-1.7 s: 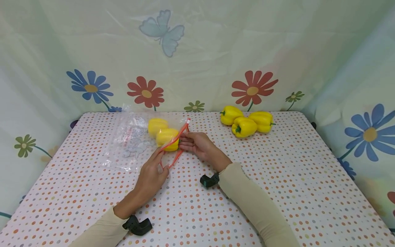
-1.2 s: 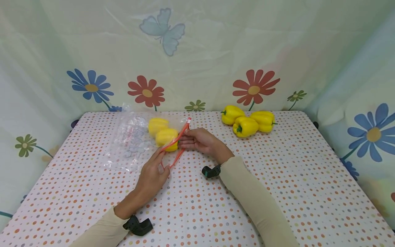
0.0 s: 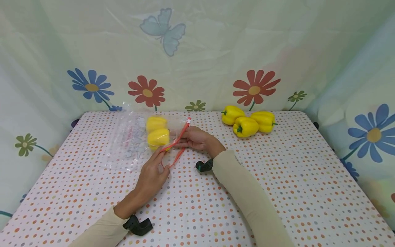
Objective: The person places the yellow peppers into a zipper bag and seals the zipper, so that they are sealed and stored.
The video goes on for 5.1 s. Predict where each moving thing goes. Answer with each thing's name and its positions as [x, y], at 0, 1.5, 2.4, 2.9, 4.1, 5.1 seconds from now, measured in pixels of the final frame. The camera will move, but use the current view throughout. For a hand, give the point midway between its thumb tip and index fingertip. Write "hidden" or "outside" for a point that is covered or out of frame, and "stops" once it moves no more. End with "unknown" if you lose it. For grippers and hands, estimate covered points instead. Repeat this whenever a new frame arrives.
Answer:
yellow bell pepper: [246, 127] [246, 127] [246, 127] [246, 127] [244, 128] [235, 129]
right hand: [184, 134] [222, 120] [260, 117] [271, 120] [262, 122] [254, 124]

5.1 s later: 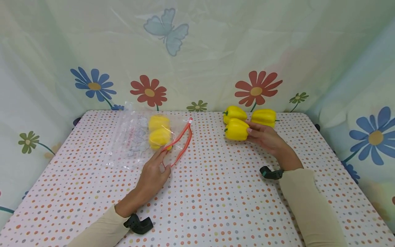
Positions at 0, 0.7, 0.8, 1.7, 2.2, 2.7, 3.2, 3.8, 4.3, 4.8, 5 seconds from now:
yellow bell pepper: [237, 130] [213, 133] [208, 135] [192, 138] [188, 136] [185, 135] [184, 135] [182, 135] [177, 137] [173, 137] [172, 137]
right hand: [255, 125] [229, 129] [224, 130] [207, 132] [202, 131] [201, 130] [203, 129] [206, 129] [202, 132] stops

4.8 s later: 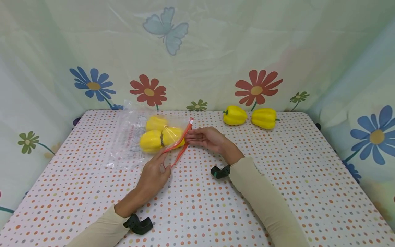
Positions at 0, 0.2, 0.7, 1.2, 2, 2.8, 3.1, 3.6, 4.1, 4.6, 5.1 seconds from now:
yellow bell pepper: [173, 137] [171, 137] [165, 139] stops
right hand: [199, 131] [199, 131] [193, 132] [193, 133] [195, 132] [217, 123] [231, 116] [251, 110] [258, 110] [257, 111] [251, 111]

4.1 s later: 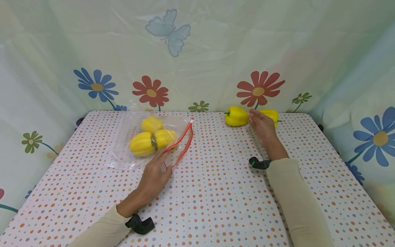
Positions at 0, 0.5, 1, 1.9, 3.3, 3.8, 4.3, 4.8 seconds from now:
yellow bell pepper: [236, 116] [236, 116] [232, 117] [221, 123] [193, 138] [188, 138] [182, 137] [182, 136]
right hand: [259, 110] [258, 112] [253, 112] [240, 120] [208, 132] [203, 132] [199, 130] [198, 129]

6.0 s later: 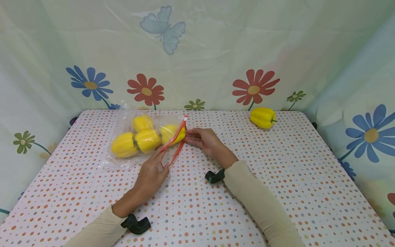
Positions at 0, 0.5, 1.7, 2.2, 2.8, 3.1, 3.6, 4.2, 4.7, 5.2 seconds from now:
yellow bell pepper: [173, 134] [170, 132] [166, 132] [164, 133] [168, 136] [169, 137] [168, 137] [167, 131] [165, 130] [163, 129]
right hand: [198, 130] [196, 128] [194, 124] [192, 125] [195, 127] [191, 132] [186, 133] [185, 131] [189, 128] [189, 128]

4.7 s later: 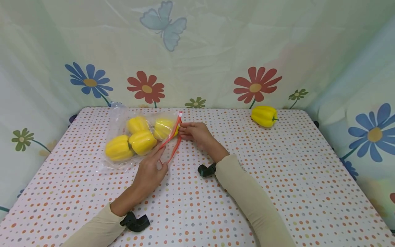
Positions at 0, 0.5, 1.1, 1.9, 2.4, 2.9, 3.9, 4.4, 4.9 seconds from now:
yellow bell pepper: [165, 128] [163, 127] [165, 129] [159, 124] stops
right hand: [190, 127] [190, 126] [190, 128] [185, 126] [183, 125] [181, 126] [215, 113] [251, 107] [287, 102]

